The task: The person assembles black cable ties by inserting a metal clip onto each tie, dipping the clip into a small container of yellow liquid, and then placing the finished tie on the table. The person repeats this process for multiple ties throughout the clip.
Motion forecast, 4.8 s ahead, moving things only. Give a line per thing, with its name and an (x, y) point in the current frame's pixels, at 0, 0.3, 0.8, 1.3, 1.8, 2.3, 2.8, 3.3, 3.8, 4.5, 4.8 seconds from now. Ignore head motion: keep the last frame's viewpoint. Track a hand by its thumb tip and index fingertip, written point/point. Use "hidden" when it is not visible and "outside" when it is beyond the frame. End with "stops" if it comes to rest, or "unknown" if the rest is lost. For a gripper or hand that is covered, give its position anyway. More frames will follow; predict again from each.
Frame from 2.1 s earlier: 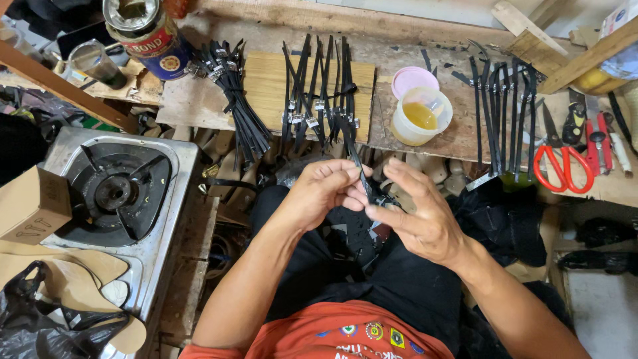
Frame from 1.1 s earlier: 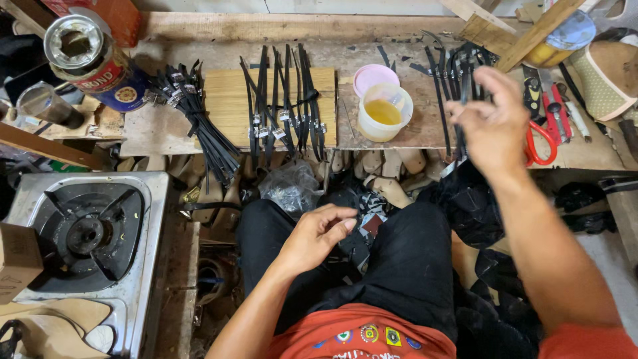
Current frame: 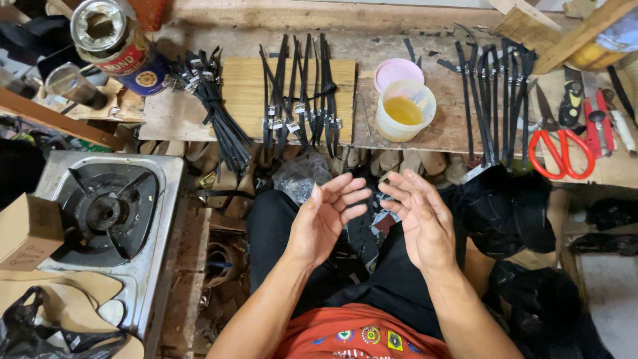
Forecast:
black strap with metal buckle: hidden hidden hidden hidden (229, 84) (246, 68) (245, 60) (242, 57) (240, 57) (271, 80) (271, 80)
black strap with metal buckle: hidden hidden hidden hidden (301, 140) (279, 128) (283, 140) (279, 144) (290, 177) (374, 217) (322, 242)
left hand: (314, 186)/(352, 175) (317, 206)/(342, 172) (321, 185)/(326, 208) (274, 118)/(260, 115) (283, 117)/(283, 120) (279, 97)/(278, 105) (273, 91)/(268, 94) (272, 89)/(267, 94) (269, 86)/(265, 90) (353, 216)/(365, 182) (334, 204)/(341, 190)
right hand: (418, 198)/(407, 172) (406, 195)/(394, 171) (418, 193)/(398, 172) (397, 207)/(383, 191) (375, 209)/(374, 186) (366, 193)/(367, 168) (317, 197)/(321, 163) (296, 182)/(300, 144) (312, 212)/(312, 174) (389, 230)/(391, 188) (407, 185)/(405, 158)

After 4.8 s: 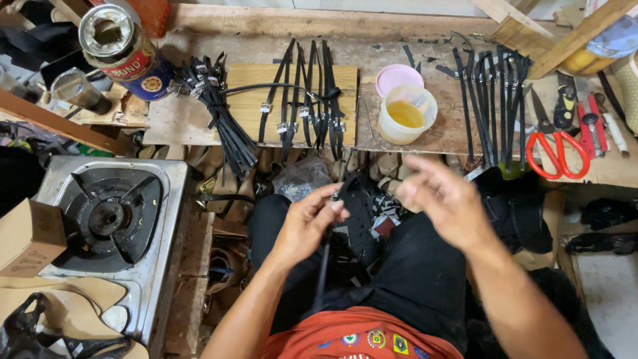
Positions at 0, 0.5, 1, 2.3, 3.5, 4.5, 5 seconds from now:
black strap with metal buckle: (326, 244) (332, 205) (340, 197) (349, 224) (359, 240) (342, 245) (348, 229)
left hand: (338, 206)/(344, 192) (334, 185)/(338, 175) (349, 181)/(355, 173) (355, 206)/(360, 197) (367, 219)/(374, 191) (351, 214)/(351, 181) (355, 211)/(359, 186)
right hand: (410, 186)/(408, 160) (387, 140)/(401, 117) (410, 123)/(418, 124) (393, 132)/(404, 109) (385, 203)/(371, 197) (407, 152)/(411, 130) (404, 146)/(409, 139)

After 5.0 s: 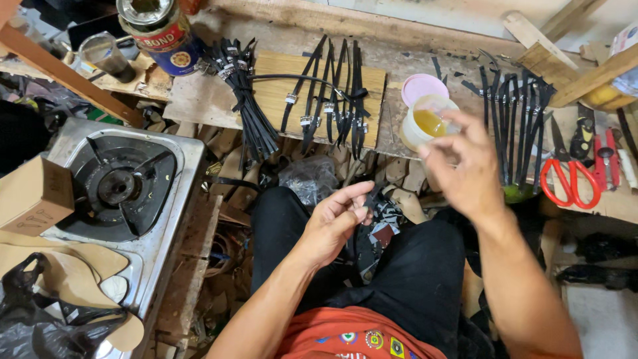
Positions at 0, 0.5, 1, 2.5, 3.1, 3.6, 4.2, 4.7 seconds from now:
black strap with metal buckle: (356, 229) (371, 226) (370, 228) (397, 191) (370, 170) (374, 169) (365, 164) (428, 167)
left hand: (365, 212)/(372, 188) (373, 224)/(381, 202) (370, 228)/(385, 199) (390, 244)/(391, 243) (367, 173)/(374, 178) (372, 171)/(375, 178) (367, 168)/(368, 177) (388, 218)/(391, 213)
right hand: (423, 155)/(429, 148) (404, 198)/(402, 176) (397, 203)/(392, 187) (394, 207)/(423, 170) (400, 209)/(392, 198) (399, 213)/(386, 201) (416, 212)/(410, 202) (436, 193)/(453, 164)

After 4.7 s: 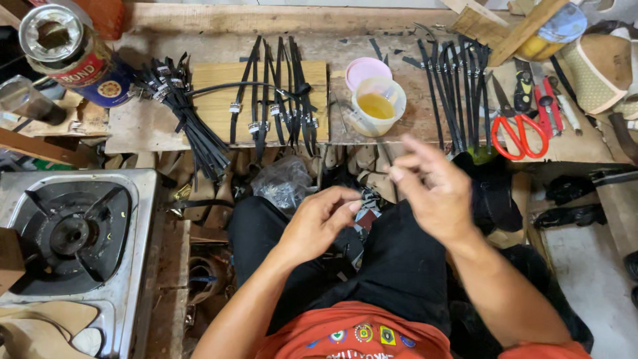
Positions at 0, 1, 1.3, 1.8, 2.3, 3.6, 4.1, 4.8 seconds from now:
black strap with metal buckle: (245, 83) (245, 83) (245, 83) (245, 83) (243, 91) (348, 204) (344, 220) (329, 214)
black strap with metal buckle: (384, 150) (486, 92) hidden hidden hidden hidden hidden hidden
left hand: (355, 207)/(359, 202) (321, 224)/(325, 222) (313, 191)/(313, 189) (278, 101)/(284, 85) (271, 96)/(280, 80) (347, 213)/(353, 200) (348, 222)/(351, 213) (334, 205)/(331, 202)
right hand: (397, 173)/(407, 141) (475, 87)/(488, 68) (456, 129)/(460, 112) (432, 188)/(429, 168) (420, 189)/(416, 169) (348, 187)/(347, 141) (365, 128)/(375, 101) (380, 118)/(392, 117)

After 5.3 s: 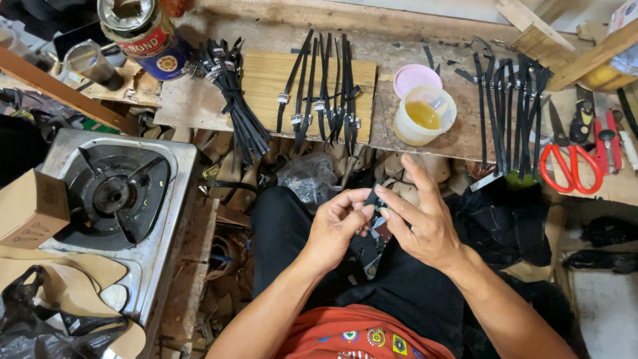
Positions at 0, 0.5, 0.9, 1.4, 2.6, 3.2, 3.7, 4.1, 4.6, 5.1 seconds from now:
black strap with metal buckle: (365, 214) (371, 216) (369, 221) (366, 220) (369, 218) (368, 209) (377, 209) (366, 199) (341, 195) (339, 192)
left hand: (370, 209)/(376, 196) (375, 220)/(379, 196) (374, 226)/(379, 202) (370, 223)/(375, 202) (370, 222)/(378, 200) (368, 214)/(368, 195) (372, 222)/(375, 206) (368, 235)/(376, 232) (349, 217)/(359, 206) (342, 203)/(352, 190)
right hand: (386, 211)/(381, 188) (397, 207)/(379, 198) (409, 189)/(402, 171) (423, 137)/(432, 125) (395, 206)/(384, 195) (395, 207)/(395, 186) (382, 211)/(414, 161) (405, 165)/(420, 128) (408, 133)/(422, 113) (423, 131)/(437, 124)

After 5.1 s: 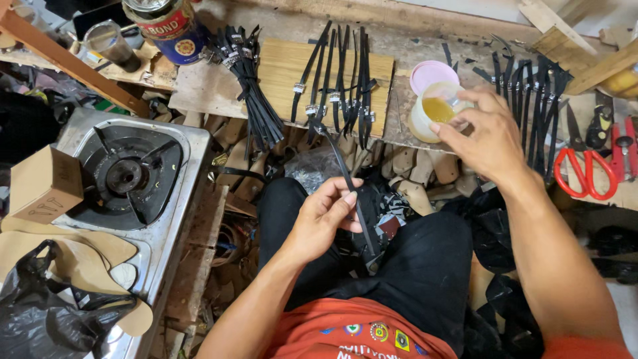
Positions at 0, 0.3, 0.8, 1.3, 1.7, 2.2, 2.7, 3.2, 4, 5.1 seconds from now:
black strap with metal buckle: (350, 184) (354, 176) (367, 182) (365, 181) (386, 192) (464, 151) (590, 81) (566, 68) hidden hidden
left hand: (352, 196)/(362, 184) (356, 189)/(366, 178) (368, 193)/(378, 183) (364, 189)/(375, 182) (386, 211)/(394, 210) (398, 235)/(404, 229) (375, 240)/(381, 234) (370, 241)/(377, 235) (356, 213)/(346, 226) (289, 71)/(301, 67)
right hand: (437, 129)/(451, 123) (413, 218)/(411, 202) (396, 239)/(377, 229) (393, 248)/(380, 249) (409, 221)/(418, 194) (463, 190)/(493, 155) (592, 81)/outside (571, 68)/(610, 37) (521, 133)/(533, 116) (404, 244)/(405, 229)

